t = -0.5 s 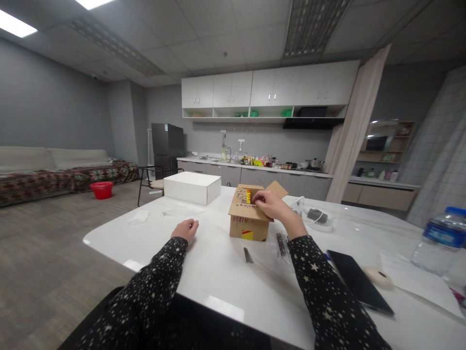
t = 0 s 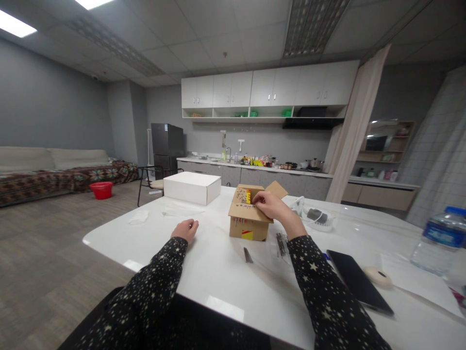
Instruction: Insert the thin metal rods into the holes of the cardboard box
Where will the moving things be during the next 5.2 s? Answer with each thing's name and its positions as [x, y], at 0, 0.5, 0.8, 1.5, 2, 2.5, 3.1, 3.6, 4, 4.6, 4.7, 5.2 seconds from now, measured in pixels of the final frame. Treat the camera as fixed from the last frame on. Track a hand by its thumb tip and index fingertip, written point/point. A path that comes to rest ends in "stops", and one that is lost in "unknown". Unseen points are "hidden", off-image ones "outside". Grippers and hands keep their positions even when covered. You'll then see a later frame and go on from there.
right hand: [259, 204]/[253, 204] [252, 201]/[249, 202] [231, 206]/[228, 208] [244, 254]/[238, 248] [243, 255]/[239, 251] [243, 255]/[238, 252] [241, 257]/[236, 248] [239, 257]/[234, 249] [234, 265]/[226, 245] [227, 268]/[221, 249] stops

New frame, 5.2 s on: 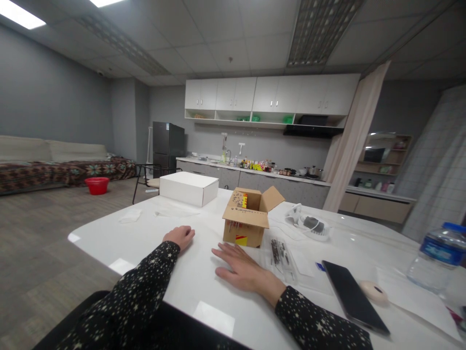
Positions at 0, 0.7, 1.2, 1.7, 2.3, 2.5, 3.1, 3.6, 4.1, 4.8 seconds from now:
thin metal rod: hidden hidden hidden hidden hidden hidden hidden [248, 246] [248, 247] [243, 225]
right hand: [219, 273]/[213, 252] [245, 271]/[233, 256] [241, 270]/[234, 261] [240, 267]/[235, 264] [239, 256]/[238, 261] [239, 251]/[238, 257] [243, 243]/[240, 244] [242, 243]/[242, 245] [243, 246]/[241, 246] [245, 229]/[239, 226]

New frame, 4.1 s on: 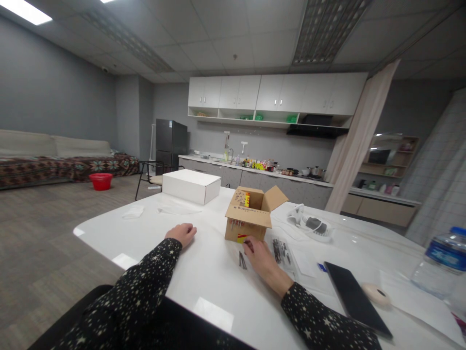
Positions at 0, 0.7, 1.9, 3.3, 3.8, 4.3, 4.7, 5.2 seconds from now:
thin metal rod: [250, 246] [246, 224] [258, 206] stops
right hand: [245, 245]/[242, 244] [248, 228]/[242, 224] [257, 205]/[257, 206] [259, 205]/[258, 204] [259, 203]/[258, 203] [260, 204]/[259, 204] [262, 206]/[258, 206] [261, 206]/[256, 207]

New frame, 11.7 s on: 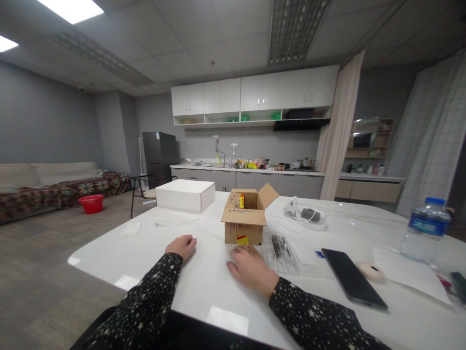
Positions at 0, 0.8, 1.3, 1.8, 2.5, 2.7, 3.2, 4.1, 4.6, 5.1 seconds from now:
thin metal rod: hidden hidden hidden hidden [238, 238] [238, 238] [237, 236] [263, 205] stops
left hand: [196, 239]/[192, 248] [196, 239]/[192, 248] [199, 224]/[196, 233] [202, 225]/[199, 233] [206, 228]/[203, 234] [207, 230]/[203, 236] [204, 233]/[202, 239] [204, 235]/[199, 242] stops
right hand: [231, 263]/[234, 262] [240, 264]/[236, 264] [237, 255]/[232, 258] [237, 243]/[234, 247] [237, 241]/[236, 242] [237, 242]/[236, 240] [230, 236]/[230, 235] [260, 204]/[259, 201] [259, 204]/[258, 200] [258, 205]/[256, 199]

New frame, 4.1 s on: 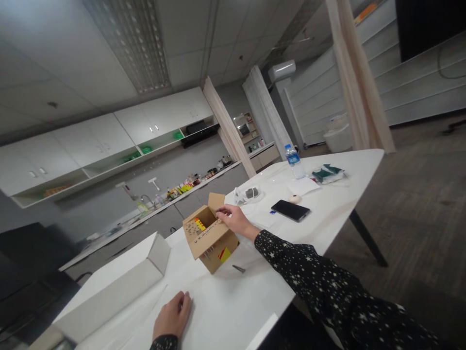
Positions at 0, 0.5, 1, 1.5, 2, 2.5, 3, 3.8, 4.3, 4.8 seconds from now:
right hand: [219, 214]/[217, 213] [218, 215]/[215, 212] [218, 216]/[213, 213] [216, 217]/[210, 211] [215, 217]/[210, 212] [215, 221]/[214, 225] [217, 224]/[215, 228] [231, 273]/[229, 262] [237, 272]/[237, 267] [236, 268]/[236, 267]

